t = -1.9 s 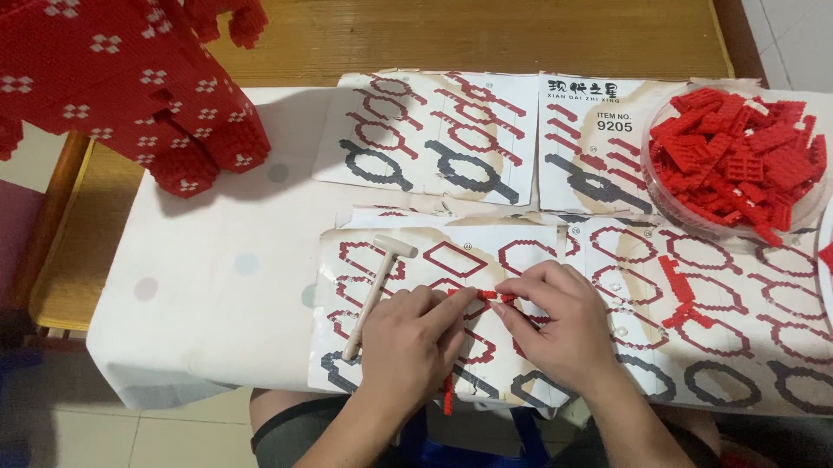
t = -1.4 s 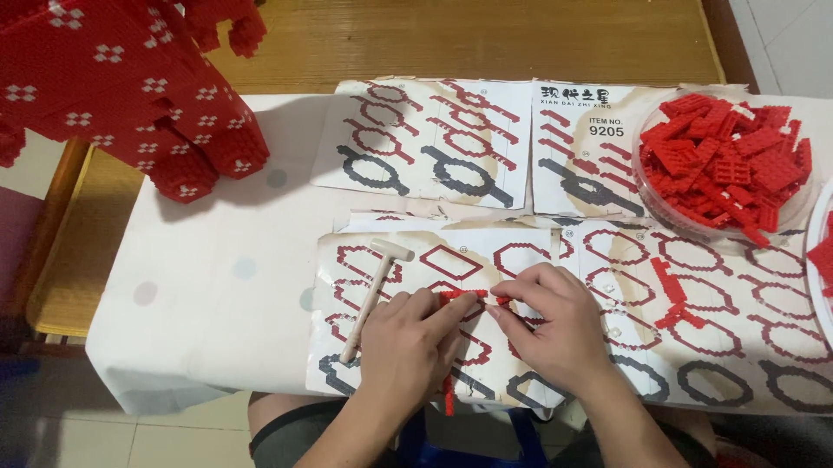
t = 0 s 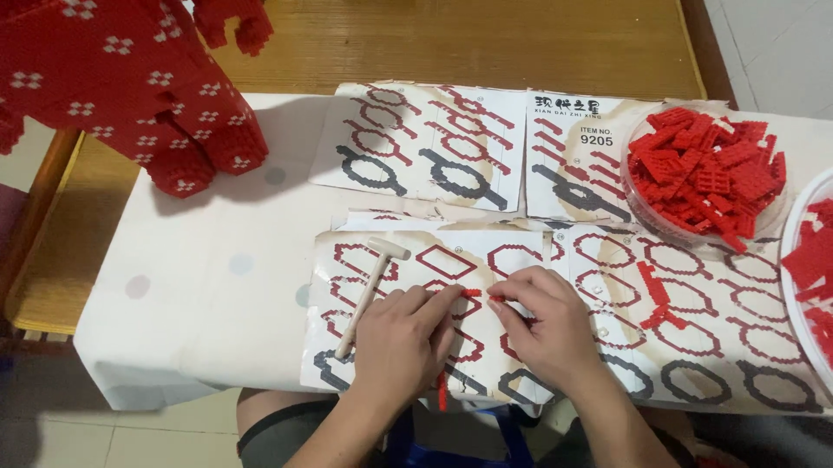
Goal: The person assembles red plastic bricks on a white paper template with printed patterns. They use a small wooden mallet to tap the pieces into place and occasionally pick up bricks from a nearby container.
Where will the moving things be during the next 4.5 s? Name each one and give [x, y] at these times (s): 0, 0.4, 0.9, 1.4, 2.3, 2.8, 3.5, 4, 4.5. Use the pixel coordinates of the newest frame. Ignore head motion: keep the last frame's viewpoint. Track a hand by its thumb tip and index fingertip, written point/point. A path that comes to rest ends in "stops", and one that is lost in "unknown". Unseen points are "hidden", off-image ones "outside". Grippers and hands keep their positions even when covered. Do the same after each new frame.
tiny red connector brick: [496, 298] [488, 293] [480, 293] [483, 292] [479, 292] [479, 292] hidden hidden hidden
left hand: [446, 314]/[458, 291] [447, 317]/[458, 290] [449, 320]/[458, 289] [447, 317]/[457, 289] [445, 320]/[457, 290] [449, 322]/[457, 292] [449, 316]/[460, 290] [445, 325]/[438, 309] [426, 307]/[433, 290]
right hand: [493, 300]/[489, 291] [495, 298]/[487, 291] [486, 295]/[482, 288] [492, 297]/[482, 285] [492, 293]/[483, 290] [500, 292]/[483, 288] [489, 304]/[483, 296] [497, 320]/[497, 303] [471, 363]/[482, 326]

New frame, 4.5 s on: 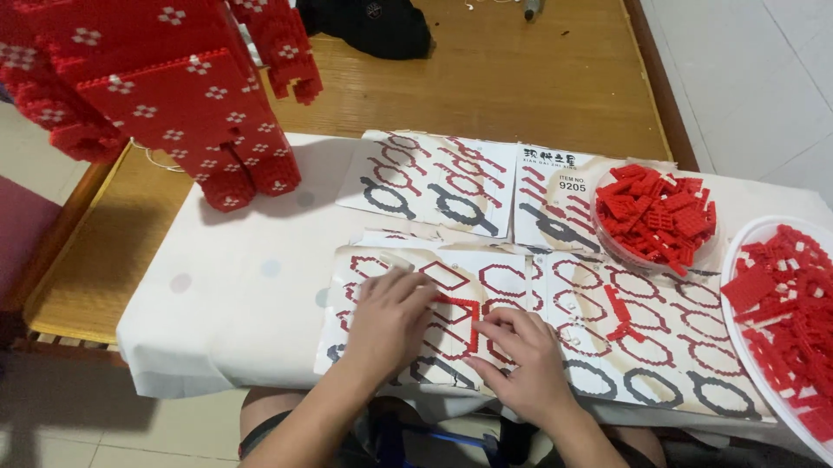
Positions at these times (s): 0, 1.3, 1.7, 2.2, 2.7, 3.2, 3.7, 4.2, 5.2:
small red brick: [616, 334] [616, 334] [616, 334] [616, 334] [616, 334] [616, 334] [616, 334] [616, 334] [577, 347]
left hand: [429, 310]/[435, 295] [392, 313]/[389, 292] [393, 311]/[388, 290] [394, 305]/[389, 283] [395, 300]/[390, 279] [395, 302]/[392, 279] [400, 299]/[392, 276] [398, 300]/[392, 281] [397, 306]/[391, 284]
right hand: [464, 359]/[474, 328] [467, 353]/[476, 315] [466, 353]/[475, 321] [466, 349]/[475, 323] [466, 353]/[477, 325] [469, 350]/[478, 324] [468, 351]/[478, 325] [626, 352]/[631, 338] [584, 351]/[582, 346]

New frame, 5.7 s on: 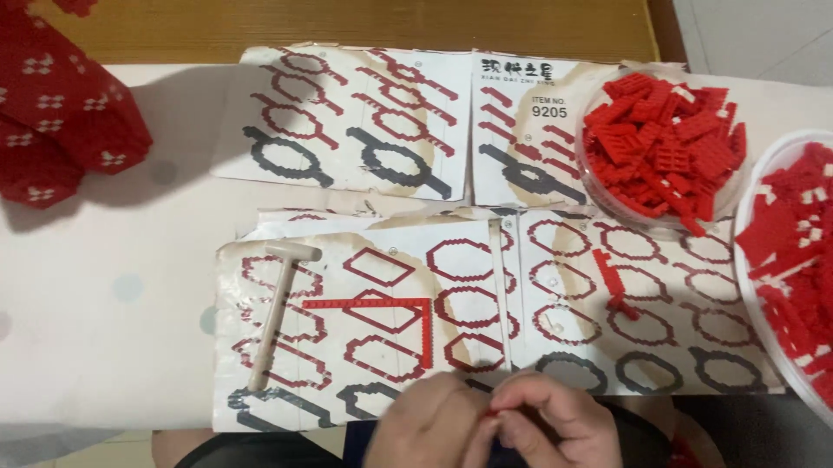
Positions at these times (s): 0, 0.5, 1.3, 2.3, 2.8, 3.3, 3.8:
small red brick: [492, 413] [526, 383] [570, 344] stops
small red brick: [630, 312] [630, 310] [534, 424] [500, 458] [605, 348] [592, 339] [592, 339]
left hand: [500, 418]/[488, 412] [560, 348]/[556, 343] [514, 403]/[523, 422] [491, 462]/[491, 432] [449, 453]/[451, 451] [444, 462]/[454, 455] [466, 418]/[471, 410]
right hand: [502, 414]/[495, 406] [638, 318]/[646, 310] [547, 416]/[541, 416] [505, 462]/[517, 441] [619, 353]/[622, 344] [615, 303]/[625, 295] [479, 419]/[465, 418]

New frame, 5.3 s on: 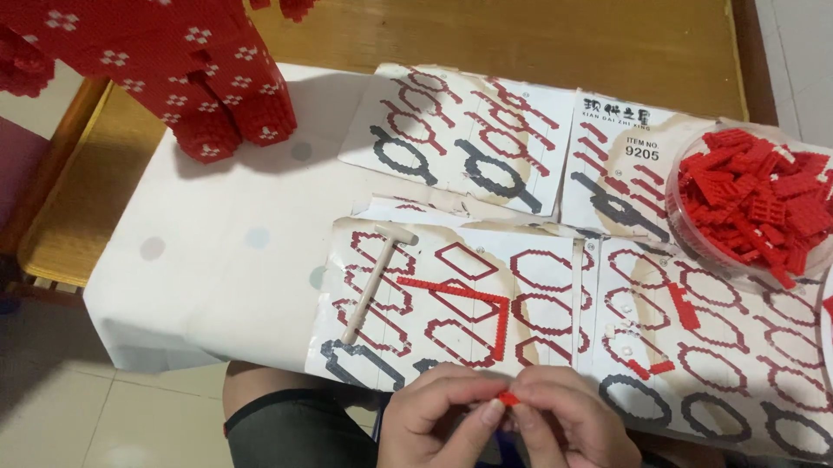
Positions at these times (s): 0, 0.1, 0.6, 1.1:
left hand: [503, 407]/[506, 388] [502, 408]/[507, 387] [506, 414]/[504, 393] [500, 402]/[498, 409]

